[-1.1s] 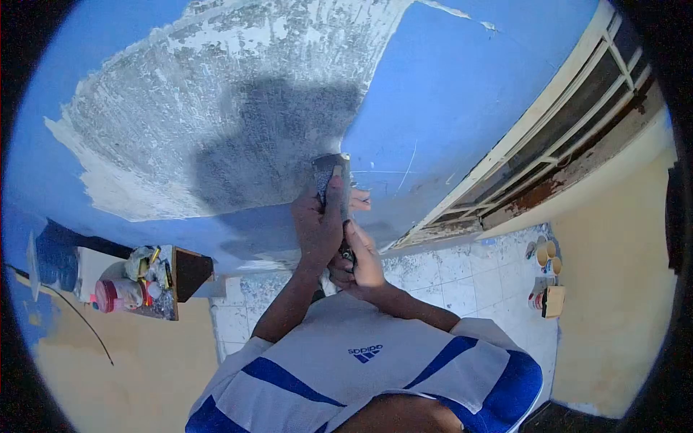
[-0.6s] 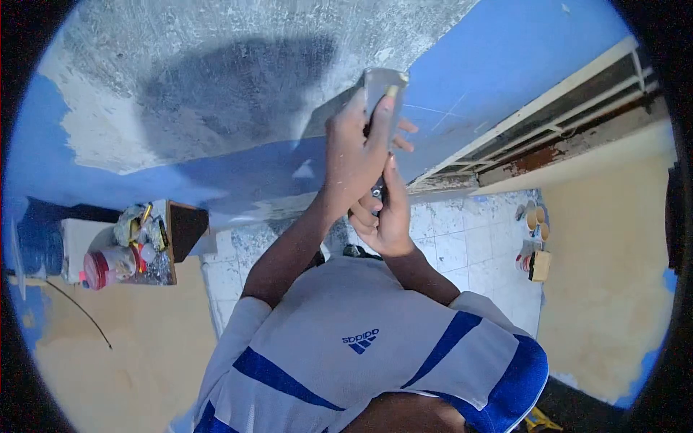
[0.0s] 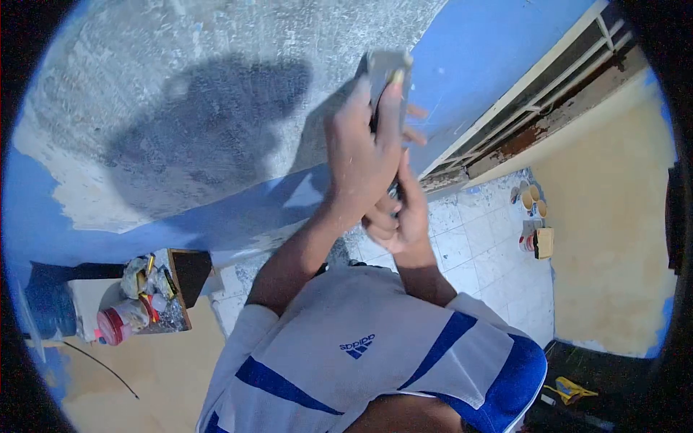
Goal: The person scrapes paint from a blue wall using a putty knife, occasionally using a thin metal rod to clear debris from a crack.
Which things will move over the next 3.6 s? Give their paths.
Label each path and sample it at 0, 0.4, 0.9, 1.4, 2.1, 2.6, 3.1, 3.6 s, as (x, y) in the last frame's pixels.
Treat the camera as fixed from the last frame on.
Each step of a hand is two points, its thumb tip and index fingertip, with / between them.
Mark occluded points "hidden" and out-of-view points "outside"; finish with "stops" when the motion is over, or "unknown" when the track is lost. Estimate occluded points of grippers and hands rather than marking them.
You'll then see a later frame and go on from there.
metal putty knife with black handle: (392, 119) (366, 155) (437, 84) (391, 126) (376, 124) (388, 149) (393, 157) (393, 151)
left hand: (398, 87)/(405, 92) (374, 127)/(377, 127) (464, 49)/(450, 58) (401, 95)/(399, 96) (372, 83)/(376, 84) (369, 105)/(388, 125) (369, 134)/(393, 144) (379, 113)/(404, 136)
right hand: (408, 151)/(375, 160) (380, 181)/(357, 198) (449, 120)/(421, 127) (404, 155)/(384, 165) (392, 143)/(359, 138) (397, 173)/(371, 158) (406, 189)/(385, 173) (400, 183)/(380, 160)

